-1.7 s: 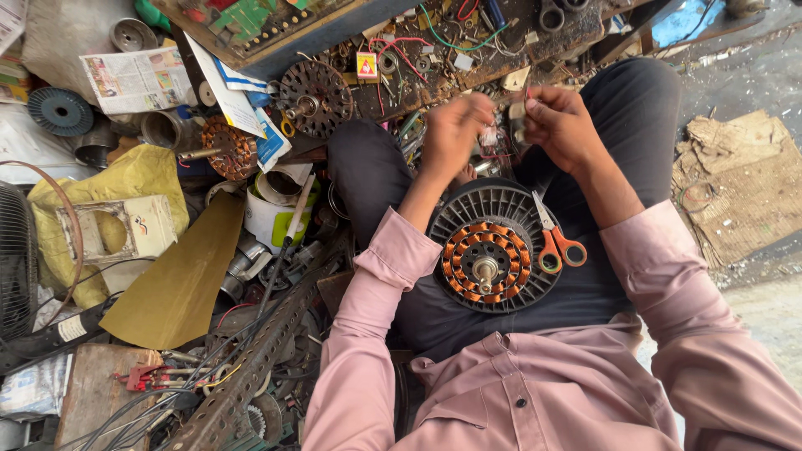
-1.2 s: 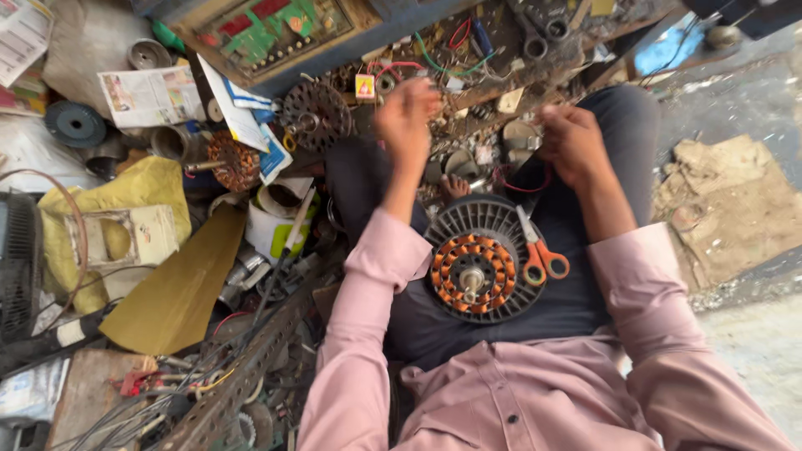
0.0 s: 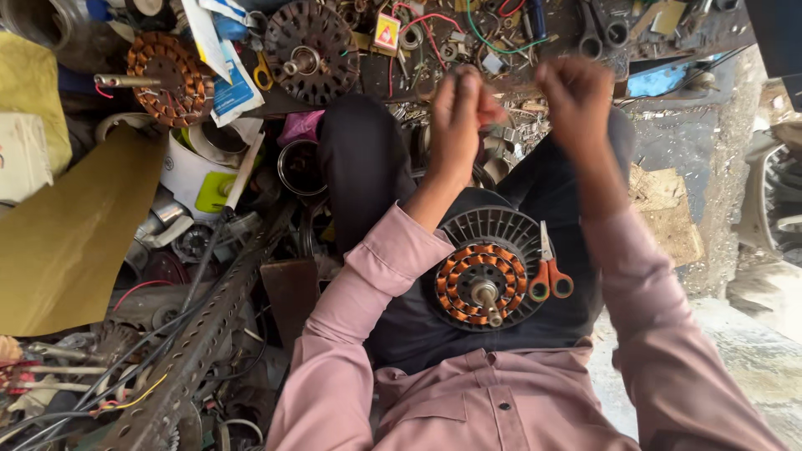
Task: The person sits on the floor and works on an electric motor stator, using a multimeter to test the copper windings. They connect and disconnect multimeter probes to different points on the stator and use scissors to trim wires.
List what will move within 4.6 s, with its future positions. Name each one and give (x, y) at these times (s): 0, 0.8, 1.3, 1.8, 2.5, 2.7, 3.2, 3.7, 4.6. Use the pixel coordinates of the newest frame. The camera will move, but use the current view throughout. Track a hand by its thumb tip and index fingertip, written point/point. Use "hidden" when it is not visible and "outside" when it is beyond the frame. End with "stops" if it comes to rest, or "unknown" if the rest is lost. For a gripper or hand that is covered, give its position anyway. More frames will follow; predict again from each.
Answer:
bunch of red and grey lead wires: hidden hidden (535, 111) (541, 105) (545, 125) (539, 127) (547, 132) (551, 157) (561, 169)
green wire: (491, 46) (491, 46) (535, 103) (528, 115) (534, 124) hidden hidden hidden hidden
left hand: (473, 81)/(487, 83) (438, 53)/(448, 47) (534, 109)/(532, 100) (533, 107)/(532, 101) (539, 121)/(541, 115) (534, 126)/(537, 117) (540, 138)/(540, 124) (551, 160)/(548, 152) (560, 168)/(560, 158)
right hand: (537, 73)/(535, 74) (529, 45)/(521, 43) (544, 117)/(552, 109) (551, 124)/(558, 116) (550, 132)/(553, 131) (543, 134)/(545, 135) (550, 134)/(551, 137) (570, 158)/(565, 155) (562, 175)/(573, 169)

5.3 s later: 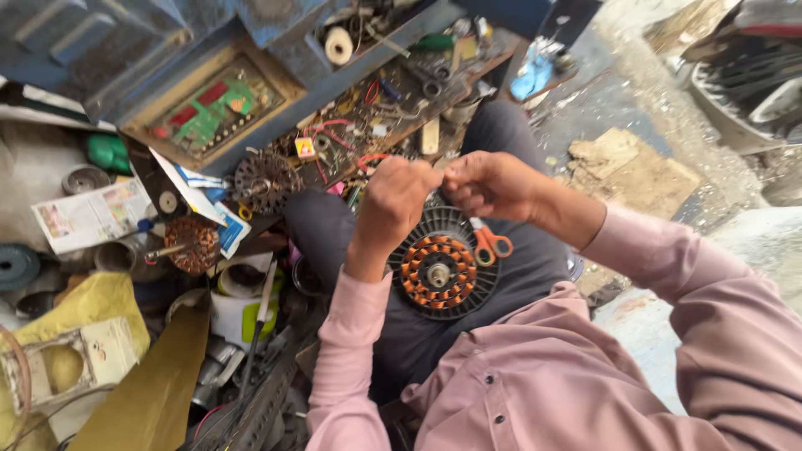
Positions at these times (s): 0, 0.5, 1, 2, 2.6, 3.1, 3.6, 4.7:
bunch of red and grey lead wires: (441, 173) (507, 230) (585, 298) (582, 370) hidden hidden (443, 238) (457, 272)
green wire: hidden hidden hidden (577, 372) hidden hidden (442, 241) (441, 280)
left hand: (432, 184)/(438, 176) (609, 249)/(622, 235) (621, 339)/(615, 324) (526, 391)/(526, 391) (447, 286)/(437, 263) (443, 280)/(435, 263) (439, 261)/(435, 254) (428, 287)/(422, 286)
right hand: (450, 174)/(458, 188) (638, 213)/(644, 221) (630, 291)/(604, 283) (615, 353)/(600, 342) (581, 264)/(574, 256) (555, 230)/(552, 225) (454, 222)/(447, 225) (471, 268)/(463, 274)

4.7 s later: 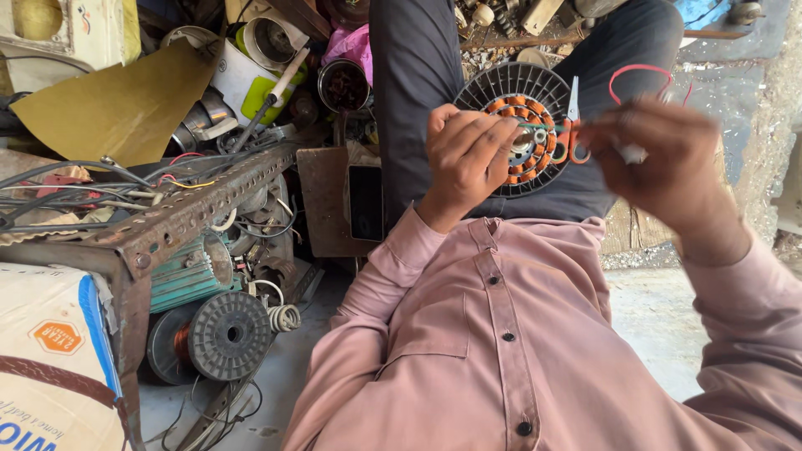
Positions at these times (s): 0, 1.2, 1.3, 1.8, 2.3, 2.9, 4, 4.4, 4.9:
copper-wound motor stator with shaft: (520, 140) (506, 141) (506, 141) (508, 138) (513, 134) (514, 138) (514, 113) (495, 113) (496, 110)
bunch of red and grey lead wires: (570, 127) (607, 127) (614, 124) (635, 136) (594, 128) (624, 92) (631, 67) (625, 67) (618, 66)
green wire: (545, 127) (593, 127) (599, 124) (624, 133) (579, 130) hidden hidden hidden hidden
left hand: (522, 128)/(517, 123) (367, 189)/(360, 169) (435, 188)/(430, 161) (525, 169)/(523, 133) (528, 147)/(534, 123) (524, 145)/(534, 129) (526, 54)/(537, 62) (489, 50)/(506, 56) (482, 58)/(499, 63)
right hand: (589, 130)/(581, 130) (641, 137)/(633, 132) (646, 132)/(637, 131) (637, 146)/(629, 141) (627, 146)/(614, 137) (570, 145)/(558, 133) (526, 42)/(517, 33) unknown

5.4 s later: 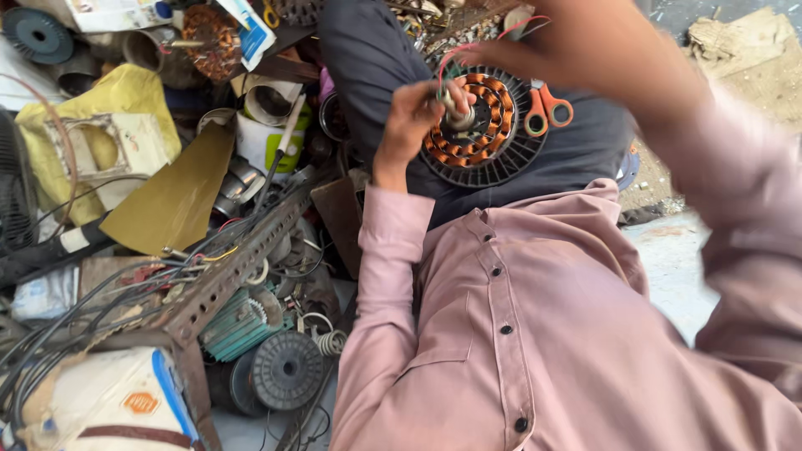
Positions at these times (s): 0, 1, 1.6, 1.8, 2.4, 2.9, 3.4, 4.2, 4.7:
copper-wound motor stator with shaft: (469, 119) (488, 111) (490, 112) (484, 112) (471, 112) (483, 97) (507, 94) (491, 105) (483, 113)
orange-handled scissors: (543, 100) (589, 91) (572, 113) (542, 111) (536, 123) stops
bunch of red and grey lead wires: (543, 32) (524, 45) (556, 26) (556, 25) (532, 30) (534, 21) (542, 47) (528, 70) (522, 76)
green wire: (442, 78) (480, 157) (478, 160) (478, 158) (457, 155) (474, 152) (505, 133) (507, 117) (498, 125)
blue-handled screwdriver: hidden hidden hidden hidden hidden hidden (611, 132) (542, 121) (538, 98)
left hand: (441, 106)/(461, 104) (486, 119)/(481, 99) (494, 122)/(486, 105) (487, 129)/(483, 107) (482, 126)/(477, 113) (489, 125)/(482, 103) (509, 125)/(493, 111) (490, 123)/(482, 122) (475, 129)/(473, 127)

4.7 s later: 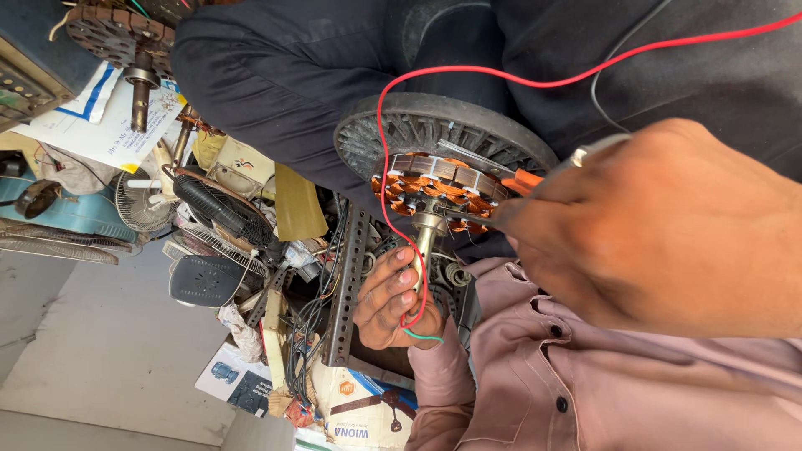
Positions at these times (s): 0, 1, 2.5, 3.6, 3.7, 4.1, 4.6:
copper-wound motor stator with shaft: (440, 192) (447, 194) (444, 200) (363, 312) (365, 316) (371, 308) (343, 350)
bunch of red and grey lead wires: (482, 70) (480, 71) (452, 63) (397, 126) (429, 149) (426, 141) (366, 212)
green wire: (420, 336) (456, 328) (402, 317) (417, 373) (407, 363) (409, 383) (411, 409)
blue-handled screwdriver: (489, 222) (526, 234) (527, 236) (523, 391) (542, 423) hidden hidden
left hand: (410, 303)/(410, 292) (514, 219)/(385, 196) (432, 297)/(404, 309) (404, 331)/(358, 337) (402, 334)/(368, 335) (405, 327)/(378, 316) (402, 365)/(316, 369)
right hand: (544, 265)/(521, 223) (569, 270)/(536, 226) (577, 266)/(540, 242) (575, 400)/(535, 424) (596, 434)/(542, 445) unknown

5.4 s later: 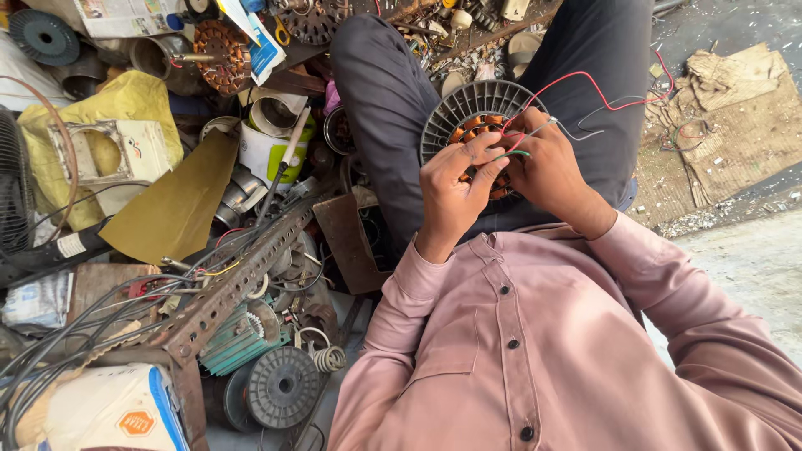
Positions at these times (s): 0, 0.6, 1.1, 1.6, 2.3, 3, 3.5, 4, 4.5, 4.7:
copper-wound motor stator with shaft: (489, 153) (488, 159) (484, 166) (475, 165) (481, 150) stops
bunch of red and grey lead wires: (570, 78) (568, 83) (563, 90) (560, 98) (565, 112) (554, 115) (559, 118) (570, 113) (558, 116) (561, 118)
green wire: (516, 153) (512, 155) (501, 161) (490, 168) (500, 162) (501, 156) (504, 157) (506, 163) stops
left hand: (503, 155)/(494, 131) (505, 160)/(496, 129) (507, 168)/(502, 140) (502, 175)/(483, 136) (499, 180)/(497, 168) (499, 171)/(497, 160) (497, 169)/(495, 161) (496, 172)/(495, 164) (494, 172)/(492, 164) (489, 171)/(488, 163)
right hand: (505, 160)/(498, 141) (517, 160)/(513, 139) (520, 157)/(516, 151) (526, 155)/(527, 150) (516, 177)/(516, 184) (518, 168)/(516, 184) (519, 181)/(526, 179) (521, 175)/(523, 174) (504, 175)/(507, 166) (500, 173)/(507, 167)

